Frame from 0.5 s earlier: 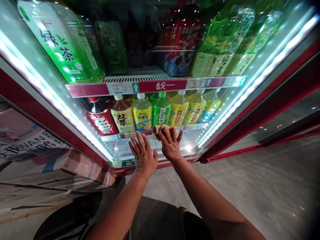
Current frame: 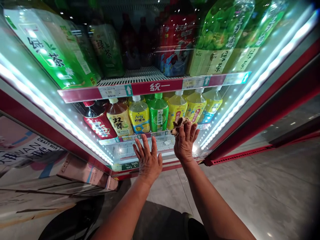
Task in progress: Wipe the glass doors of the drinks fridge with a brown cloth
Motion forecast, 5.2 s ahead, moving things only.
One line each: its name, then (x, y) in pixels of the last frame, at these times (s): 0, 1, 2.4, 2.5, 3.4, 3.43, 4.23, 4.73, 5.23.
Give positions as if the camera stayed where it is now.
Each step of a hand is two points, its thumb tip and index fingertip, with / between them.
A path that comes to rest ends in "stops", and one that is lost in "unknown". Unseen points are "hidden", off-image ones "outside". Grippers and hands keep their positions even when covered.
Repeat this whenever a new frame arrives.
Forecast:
brown cloth: (179, 125) (195, 129) (228, 129) (224, 137) (220, 141) (220, 141) (214, 140) (203, 139) (198, 137)
left hand: (159, 153)/(153, 137) (164, 153)/(163, 137) (165, 156)/(163, 139) (165, 158)/(164, 142) (162, 171)/(162, 155) (162, 171)/(162, 155) (160, 168)/(161, 152) (157, 169)/(157, 152) (152, 168)/(152, 152)
right hand: (177, 137)/(180, 126) (190, 136)/(202, 127) (225, 130)/(242, 124) (221, 136)/(238, 132) (215, 140)/(225, 138) (215, 140)/(226, 138) (207, 139)/(218, 136) (196, 138)/(208, 136) (189, 139)/(202, 136)

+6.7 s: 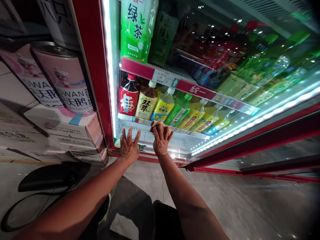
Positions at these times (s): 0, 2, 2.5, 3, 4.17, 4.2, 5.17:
brown cloth: (157, 125) hidden hidden (124, 134) (147, 136) (148, 135) (174, 138)

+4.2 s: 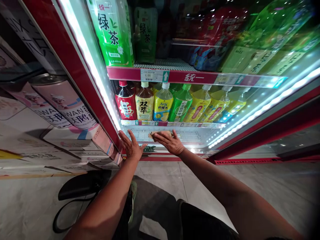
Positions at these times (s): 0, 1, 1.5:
brown cloth: (154, 135) (183, 133) (207, 140)
right hand: (164, 142)/(153, 139) (187, 144)/(178, 137) (201, 142)/(206, 136)

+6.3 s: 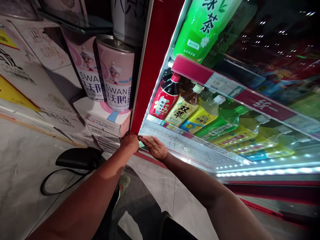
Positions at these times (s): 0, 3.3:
brown cloth: (142, 138) (245, 35)
left hand: (135, 140)/(134, 138) outside/(149, 22)
right hand: (148, 147)/(139, 141) (228, 76)/(219, 42)

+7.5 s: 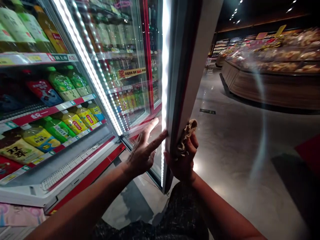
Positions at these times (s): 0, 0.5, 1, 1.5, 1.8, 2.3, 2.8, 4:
brown cloth: (187, 137) (200, 120) (182, 130) (172, 136) (173, 137) (165, 149) (156, 145) (139, 135)
red-framed glass fridge door: (147, 87) (152, 97) (153, 110) (158, 112) (158, 116) (159, 119) (158, 120) (157, 114)
left hand: (152, 146)/(166, 133) (149, 139)/(155, 128) (151, 138)/(153, 129) (144, 141)/(137, 134) (145, 148)/(140, 141) (145, 152)/(141, 146) (144, 153)/(142, 146) (132, 144)/(130, 136)
right hand: (166, 152)/(187, 139) (181, 135)/(196, 120) unknown

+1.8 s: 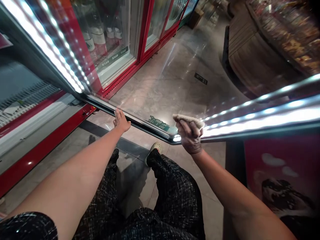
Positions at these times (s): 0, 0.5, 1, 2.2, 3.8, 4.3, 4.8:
brown cloth: (189, 121) (163, 128) (152, 122) (122, 103) (141, 122) (173, 129) (182, 130)
red-framed glass fridge door: (160, 70) (160, 76) (158, 78) (162, 65) hidden hidden (170, 61)
left hand: (130, 122)/(121, 110) (131, 126)/(123, 115) (128, 127)/(124, 116) (106, 112)/(101, 97) unknown
right hand: (179, 132)/(175, 125) (163, 138)/(156, 135) (154, 132)/(144, 126) (124, 114)/(113, 106) (145, 132)/(130, 123) (172, 142)/(160, 131) (180, 137)/(171, 128)

